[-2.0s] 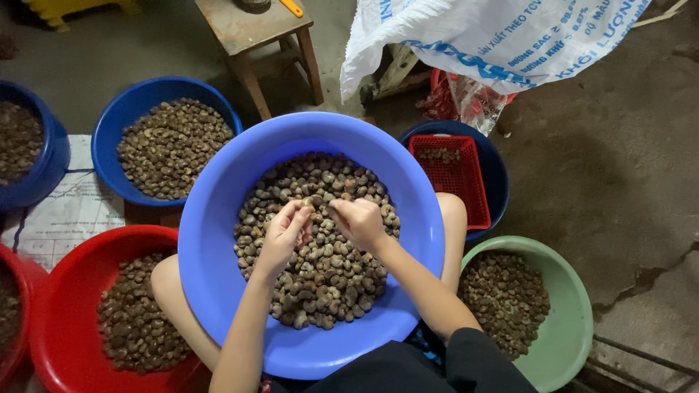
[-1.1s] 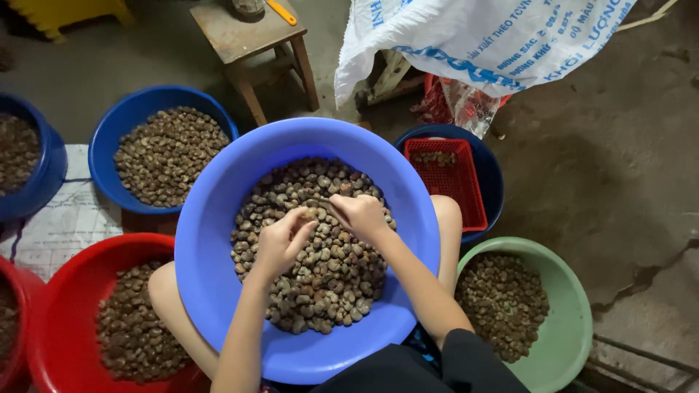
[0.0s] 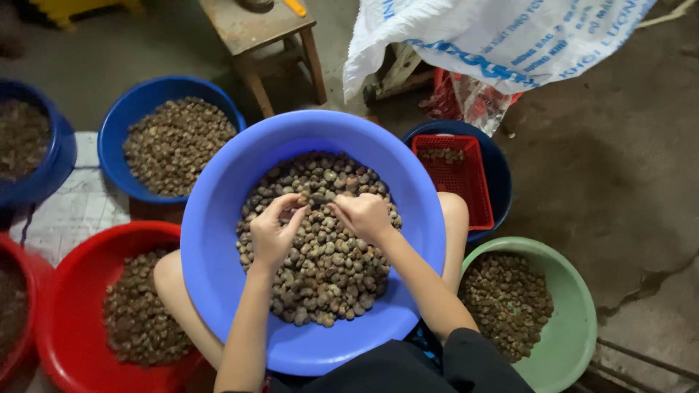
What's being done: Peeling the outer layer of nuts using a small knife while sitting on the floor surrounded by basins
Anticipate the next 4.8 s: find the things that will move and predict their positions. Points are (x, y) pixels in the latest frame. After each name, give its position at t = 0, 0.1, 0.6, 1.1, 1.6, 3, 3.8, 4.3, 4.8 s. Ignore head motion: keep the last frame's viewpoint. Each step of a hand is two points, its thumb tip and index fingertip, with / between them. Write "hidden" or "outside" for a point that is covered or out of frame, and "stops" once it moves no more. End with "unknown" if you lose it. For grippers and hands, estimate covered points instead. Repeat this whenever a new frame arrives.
small dark-bladed knife: (328, 200) (331, 193) (333, 186) (330, 186) (330, 184) (339, 177) (335, 189) (339, 189) (341, 186)
small brown nut: (303, 201) (304, 199) (322, 204) (311, 195) (309, 196) (324, 193) (307, 197) (308, 198) (312, 200)
left hand: (305, 206)/(299, 196) (307, 208)/(300, 198) (322, 210)/(322, 198) (314, 203)/(315, 196) (311, 203)/(311, 198) (323, 200)/(321, 190) (306, 203)/(313, 210) (308, 204)/(312, 224) (315, 206)/(315, 206)
right hand: (335, 200)/(345, 203) (338, 197)/(347, 200) (323, 199)/(326, 202) (331, 193)/(328, 200) (338, 190)/(350, 198) (329, 192)/(329, 189) (341, 194)/(348, 194) (342, 193)/(351, 196) (346, 189)/(354, 192)

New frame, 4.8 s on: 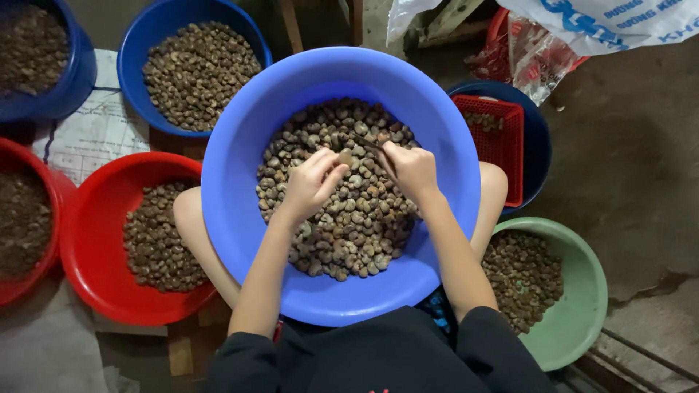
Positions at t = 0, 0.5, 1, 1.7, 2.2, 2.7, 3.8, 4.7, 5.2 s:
small dark-bladed knife: (374, 147) (373, 142) (368, 157) (370, 150) (370, 154) (366, 160) (363, 160) (492, 141) (368, 158)
small brown nut: (344, 158) (357, 161) (334, 145) (356, 165) (340, 158) (343, 163) (340, 168) hidden hidden
left hand: (346, 166)/(345, 166) (360, 176)/(355, 152) (338, 152)/(334, 141) (358, 174)/(360, 160) (340, 161)/(344, 167) (344, 170)/(345, 169) (342, 179)/(337, 176) (345, 198)/(342, 187) (349, 175)/(350, 168)
right hand: (379, 152)/(386, 155) (361, 159)/(364, 164) (369, 161)/(377, 167) (361, 162)/(351, 167) (373, 158)/(381, 171) (369, 161)/(382, 172) (364, 167)/(375, 171) (469, 136)/(492, 133) (358, 168)/(359, 163)

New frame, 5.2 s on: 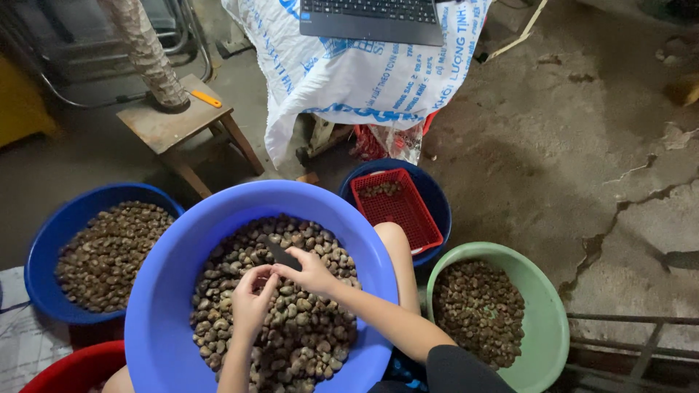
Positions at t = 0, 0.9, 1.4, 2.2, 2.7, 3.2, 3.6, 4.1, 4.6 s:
small brown nut: (274, 272) (284, 271) (258, 266) (281, 274) (256, 265) (270, 271) (281, 272) (263, 268) (270, 267)
left hand: (274, 278)/(274, 271) (284, 277)/(282, 267) (259, 272)/(254, 265) (283, 278)/(281, 275) (257, 272)/(263, 272) (276, 280)/(274, 278) (289, 282)/(279, 274) (263, 277)/(260, 266) (281, 272)/(272, 265)
right hand: (277, 269)/(279, 264) (283, 264)/(284, 262) (291, 272)/(288, 267) (280, 256)/(286, 268) (285, 263)/(294, 267) (286, 260)/(299, 271) (282, 263)/(281, 270) (287, 259)/(288, 251) (271, 264)/(276, 265)

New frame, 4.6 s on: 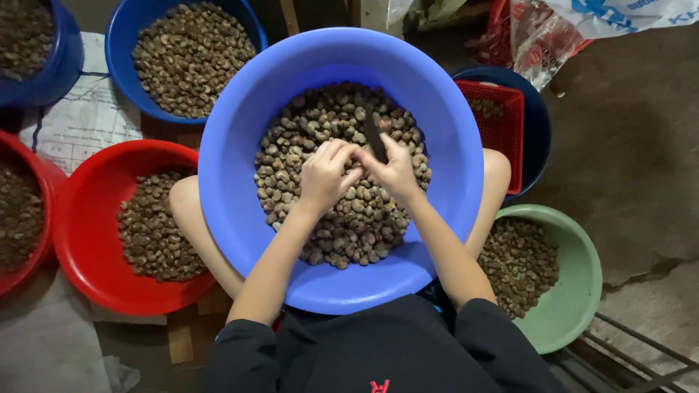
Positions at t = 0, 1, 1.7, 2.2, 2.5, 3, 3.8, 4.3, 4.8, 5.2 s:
small dark-bladed knife: (375, 139) (486, 88) (415, 109) (371, 142) (374, 145) (376, 144) (363, 145) (382, 141) (378, 137) (370, 156)
small brown nut: hidden hidden (364, 138) (351, 134) (350, 134) (353, 142) (349, 144) (365, 157) (368, 158) (358, 157)
left hand: (364, 163)/(358, 153) (387, 147)/(396, 132) (357, 134)/(368, 139) (346, 142)/(356, 143) (346, 143)/(357, 145) (352, 151)/(354, 151) (352, 152)/(348, 141) (365, 164)/(361, 153) (373, 165)/(369, 152) (359, 160)/(362, 160)
right hand: (360, 152)/(365, 154) (475, 88)/(475, 98) (398, 118)/(404, 122) (374, 150)/(376, 142) (377, 151)/(378, 146) (382, 149)/(390, 159) (369, 155)/(366, 151) (379, 146)/(380, 163) (374, 153)/(367, 164) (375, 157)/(387, 171)

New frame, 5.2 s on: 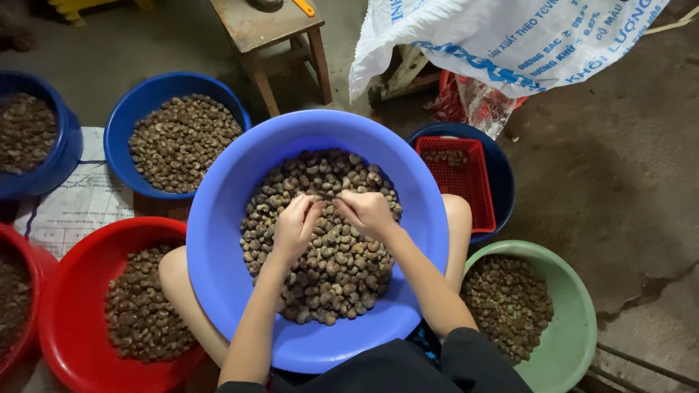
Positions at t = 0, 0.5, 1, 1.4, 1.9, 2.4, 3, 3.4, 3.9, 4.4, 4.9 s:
small dark-bladed knife: (330, 199) (327, 197) (341, 188) (360, 172) (402, 159) (345, 185) (329, 196) (340, 181) (345, 180) (331, 189) (347, 198)
small brown nut: hidden hidden hidden hidden hidden (328, 196) (303, 188) (313, 191) (333, 202) (319, 194) (338, 208)
left hand: (319, 203)/(324, 203) (322, 204)/(323, 204) (335, 213)/(327, 203) (343, 210)/(336, 196) (340, 210)/(338, 201) (325, 205)/(327, 191) (304, 195)/(301, 186) (313, 199)/(311, 187) (325, 207)/(339, 208) (314, 203)/(320, 199) (337, 213)/(337, 206)
right hand: (334, 199)/(347, 210) (335, 199)/(349, 205) (332, 203)/(338, 195) (344, 187)/(348, 181) (390, 162)/(398, 158) (338, 198)/(337, 193) (333, 202)/(337, 200) (345, 186)/(350, 198) (337, 198)/(334, 199) (336, 197)/(350, 205) (337, 200)/(344, 213)

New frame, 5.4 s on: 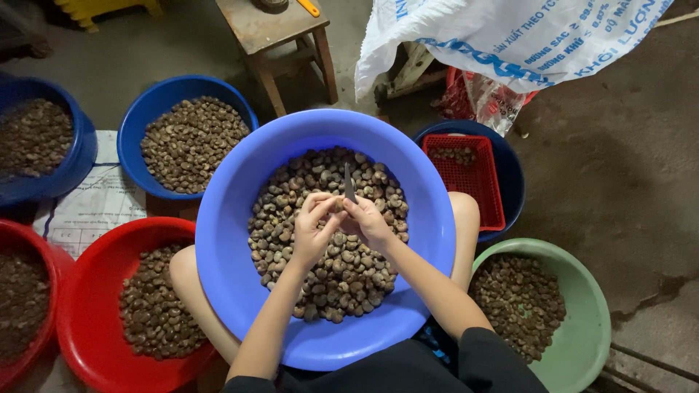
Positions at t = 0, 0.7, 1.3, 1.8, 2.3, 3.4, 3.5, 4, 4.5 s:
small dark-bladed knife: (349, 186) (354, 203) (433, 179) (418, 173) (354, 195) (342, 191) (352, 188) (344, 201) (356, 194)
small brown nut: hidden hidden hidden hidden (339, 208) (322, 197) (331, 202) (329, 200) (344, 210)
left hand: (344, 210)/(344, 198) (336, 215)/(333, 206) (355, 221)/(349, 208) (359, 236)/(359, 235) (343, 215)/(342, 202) (321, 204)/(321, 194) (331, 208)/(328, 198) (331, 205)/(334, 203) (342, 216)/(338, 210)
right hand: (343, 197)/(337, 202) (353, 207)/(363, 209) (417, 174)/(421, 173) (408, 166)/(412, 179) (337, 207)/(344, 208) (348, 199)/(350, 202) (347, 199)/(346, 203) (345, 208)/(346, 205) (343, 207)/(349, 209)

